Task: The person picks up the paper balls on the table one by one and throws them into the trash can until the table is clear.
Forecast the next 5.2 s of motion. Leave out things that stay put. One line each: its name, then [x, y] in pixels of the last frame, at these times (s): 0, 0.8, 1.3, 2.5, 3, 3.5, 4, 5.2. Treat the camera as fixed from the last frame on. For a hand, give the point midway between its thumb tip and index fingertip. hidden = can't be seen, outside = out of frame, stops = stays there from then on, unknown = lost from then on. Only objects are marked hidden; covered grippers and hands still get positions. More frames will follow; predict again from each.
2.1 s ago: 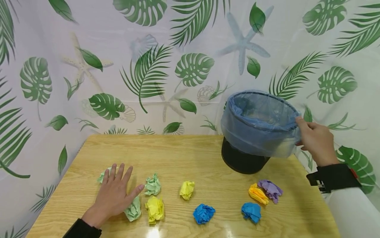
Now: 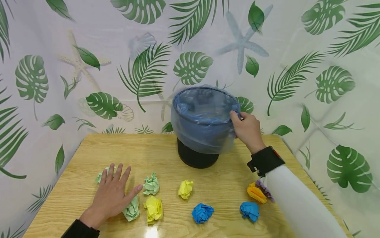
black trash can with blue liner: [203, 127] [188, 127] stops
purple paper ball: [264, 190] [264, 190] [264, 190] [264, 190] [264, 190] [264, 190] [266, 183] [253, 161]
right hand: [234, 117] [219, 114] [229, 110] [246, 151] [249, 165] [251, 176] [264, 176] [254, 153]

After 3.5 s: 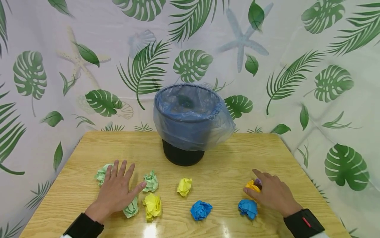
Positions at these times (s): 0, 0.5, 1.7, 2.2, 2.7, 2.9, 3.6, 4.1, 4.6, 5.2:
purple paper ball: [258, 182] [265, 180] [253, 157] [240, 131] [228, 105] [224, 98] [204, 97] hidden hidden hidden
right hand: [250, 174] [262, 174] [253, 151] [240, 127] [231, 102] [227, 97] [208, 95] [206, 96] [226, 106] [235, 139]

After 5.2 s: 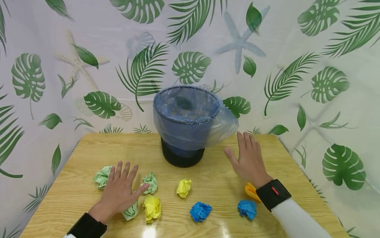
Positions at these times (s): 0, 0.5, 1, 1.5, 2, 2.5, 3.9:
light green paper ball: [150, 184] [150, 184] [150, 184] [153, 184] [154, 186] [154, 182] [163, 117]
left hand: [152, 170] [155, 169] [161, 172] [163, 180] [163, 183] [163, 179] [170, 120]
right hand: [234, 139] [232, 156] [233, 162] stops

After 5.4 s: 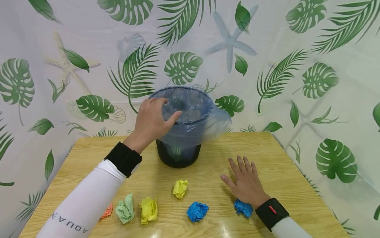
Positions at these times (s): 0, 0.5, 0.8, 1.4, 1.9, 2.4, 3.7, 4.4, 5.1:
orange paper ball: hidden hidden hidden hidden hidden hidden [250, 187] [243, 167] [230, 124]
left hand: [181, 109] [168, 114] [162, 125] [156, 149] [153, 158] unknown

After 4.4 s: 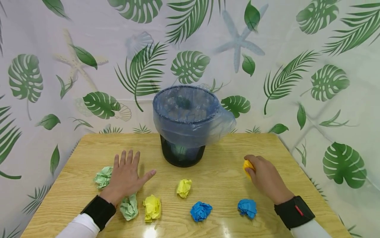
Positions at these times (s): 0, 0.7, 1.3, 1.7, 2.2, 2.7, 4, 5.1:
orange paper ball: [248, 168] [236, 125] [216, 102] [202, 102] [190, 143] stops
right hand: [246, 160] [237, 121] [218, 99] [205, 99] [203, 103] [210, 109] [238, 153] [237, 186]

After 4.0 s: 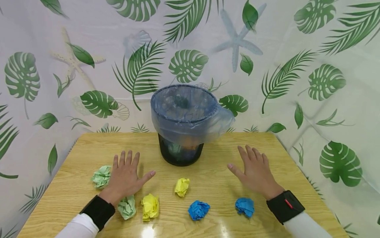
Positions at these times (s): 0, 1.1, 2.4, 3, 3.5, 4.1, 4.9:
blue paper ball: [245, 207] [245, 207] [243, 199] [239, 172] [232, 139] [216, 111] [193, 103]
right hand: [236, 152] [235, 185] [241, 196] [235, 170] [227, 140] [212, 114] [194, 105]

